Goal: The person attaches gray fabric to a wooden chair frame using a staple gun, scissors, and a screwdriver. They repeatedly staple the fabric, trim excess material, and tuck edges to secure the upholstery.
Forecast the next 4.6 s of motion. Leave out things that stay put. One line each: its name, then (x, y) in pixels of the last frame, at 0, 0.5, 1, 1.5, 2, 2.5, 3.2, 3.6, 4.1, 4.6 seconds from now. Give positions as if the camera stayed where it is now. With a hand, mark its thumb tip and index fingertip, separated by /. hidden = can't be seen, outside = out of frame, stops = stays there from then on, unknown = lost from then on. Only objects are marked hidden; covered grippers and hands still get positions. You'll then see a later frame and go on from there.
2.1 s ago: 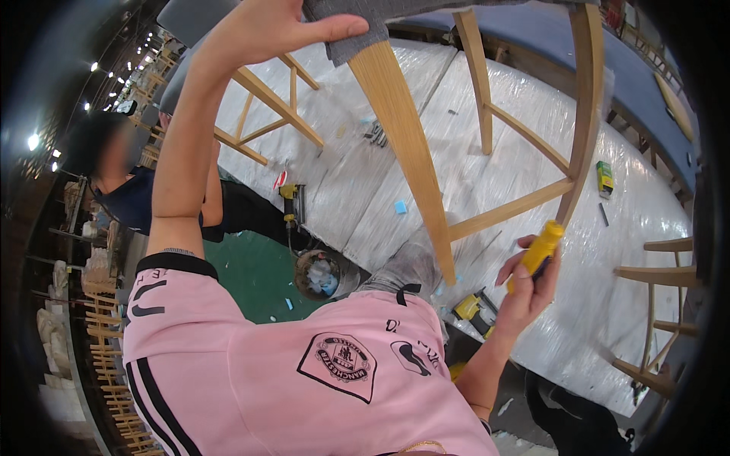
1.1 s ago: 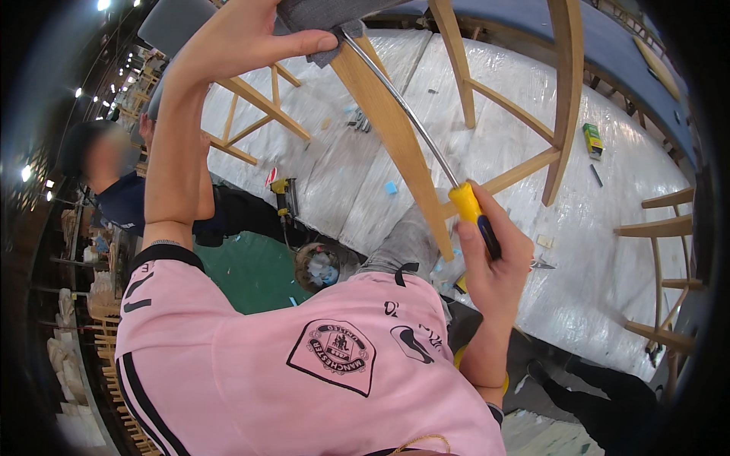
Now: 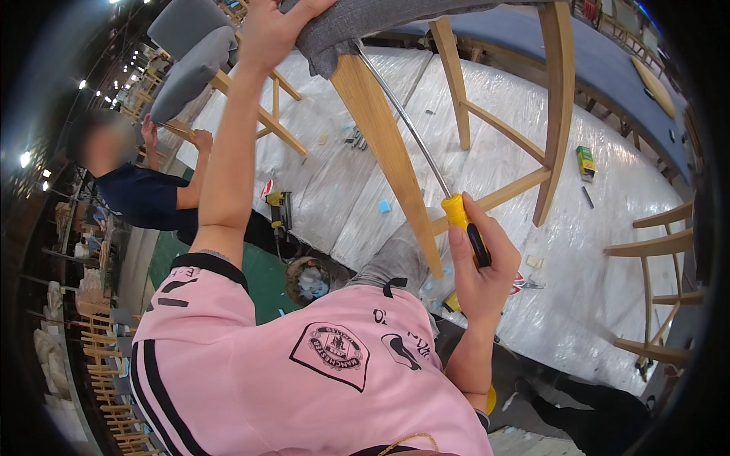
yellow-handled screwdriver: (447, 194) (453, 197) (427, 172) (447, 211) (426, 194) (424, 163) (441, 194) (422, 176) (420, 146) (436, 159)
wooden chair with gray fabric seat: (359, 78) (390, 19) (391, 9) (387, 15) (386, 15) (387, 9) (392, 18) (391, 14) (397, 6) (391, 14)
left hand: outside outside outside outside outside (308, 3)/outside outside outside outside (350, 25)/outside
right hand: (452, 229)/(466, 198) (458, 234)/(473, 201) (425, 195)/(435, 176) (443, 236)/(456, 210) (431, 221)/(441, 197) (427, 185)/(435, 161) (446, 219)/(457, 188) (426, 197)/(434, 171) (425, 164)/(429, 146) (435, 171)/(441, 159)

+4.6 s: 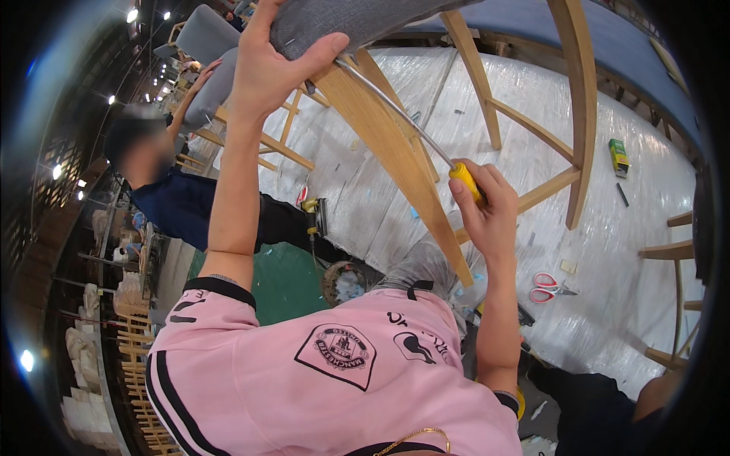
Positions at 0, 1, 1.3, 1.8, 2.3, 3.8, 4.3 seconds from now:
yellow-handled screwdriver: (454, 168) (458, 159) (454, 156) (427, 72) (432, 54) (602, 307) (619, 351)
wooden chair with gray fabric seat: (382, 21) (385, 17) (386, 16) (385, 7) (388, 15) (601, 87) (607, 69)
right hand: (453, 181)/(460, 167) (461, 168)/(461, 167) (462, 167)/(466, 178) (375, 73)/(388, 76) (390, 61)/(397, 73) (589, 290)/(587, 288) (588, 353)/(623, 351)

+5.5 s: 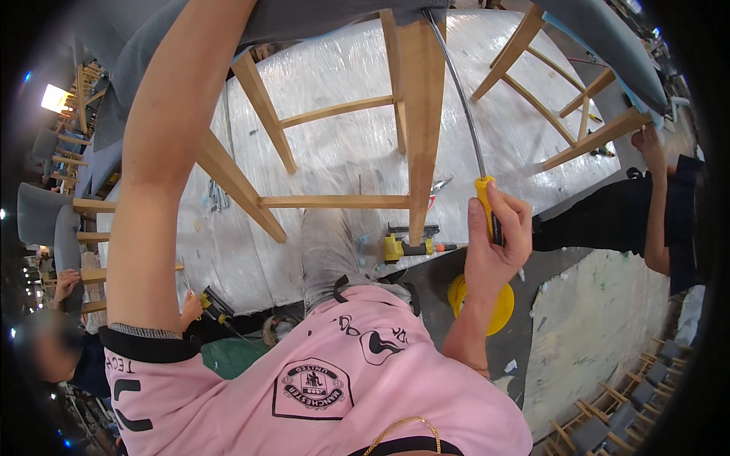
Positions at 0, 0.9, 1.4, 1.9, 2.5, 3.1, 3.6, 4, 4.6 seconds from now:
yellow-handled screwdriver: (482, 177) (480, 186) (489, 201) (465, 186) (479, 196) (455, 168) (486, 185) (479, 182) (454, 155)
wooden chair with gray fabric seat: (314, 17) (316, 18) (312, 25) (310, 27) (314, 24) (313, 24) (302, 27) (297, 27) (302, 23)
right hand: (472, 204)/(489, 180) (473, 218)/(489, 190) (480, 233)/(499, 203) (453, 214)/(473, 190) (468, 231)/(486, 203) (446, 191)/(462, 173) (478, 218)/(494, 193) (472, 212)/(488, 187) (447, 180)/(461, 161)

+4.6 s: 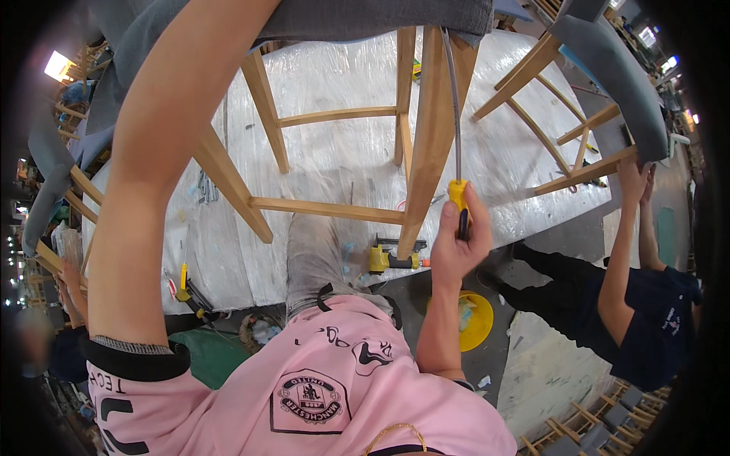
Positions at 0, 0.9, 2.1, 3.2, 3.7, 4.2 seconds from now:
yellow-handled screwdriver: (459, 179) (479, 200) (477, 205) (465, 187) (469, 173) (461, 176)
wooden chair with gray fabric seat: (325, 23) (342, 15) (351, 11) (361, 6) (369, 17) (393, 23)
left hand: (522, 18)/outside outside outside (499, 17)/(495, 5) (466, 37)/(488, 14) (467, 53)/(495, 33)
right hand: (448, 203)/(465, 186) (469, 226)/(484, 204) (470, 231)/(489, 207) (457, 208)/(471, 190) (461, 191)/(475, 171) (453, 190)/(471, 170)

